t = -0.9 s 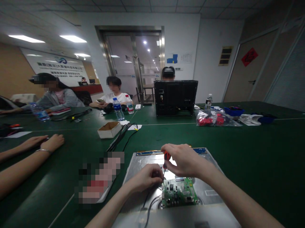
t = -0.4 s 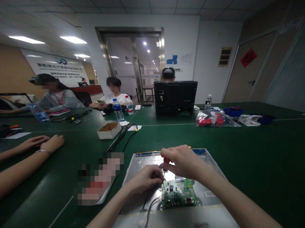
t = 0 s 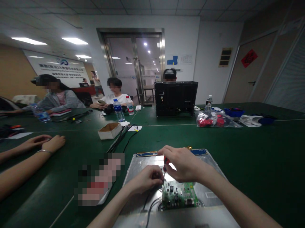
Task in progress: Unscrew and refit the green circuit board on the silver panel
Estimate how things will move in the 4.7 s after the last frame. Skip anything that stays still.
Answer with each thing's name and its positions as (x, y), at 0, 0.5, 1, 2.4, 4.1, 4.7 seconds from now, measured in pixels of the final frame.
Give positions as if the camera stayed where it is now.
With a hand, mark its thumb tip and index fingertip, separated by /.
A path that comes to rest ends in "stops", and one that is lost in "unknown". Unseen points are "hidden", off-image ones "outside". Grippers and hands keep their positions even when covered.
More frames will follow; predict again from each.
right hand: (167, 166)/(159, 158) (163, 166)/(164, 160) (166, 166)/(159, 155) (165, 166)/(159, 160) (160, 169)/(161, 163) (161, 167)/(164, 163)

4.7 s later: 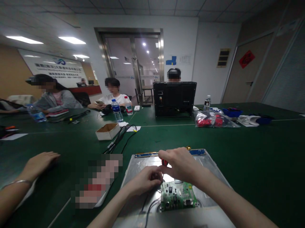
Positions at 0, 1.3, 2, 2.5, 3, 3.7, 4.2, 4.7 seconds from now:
right hand: (159, 168)/(163, 164) (159, 170)/(162, 161) (158, 173)/(154, 164) (156, 172)/(159, 166) (162, 169)/(163, 164) (157, 165)/(158, 157) (157, 167)/(163, 164) (155, 172)/(165, 168)

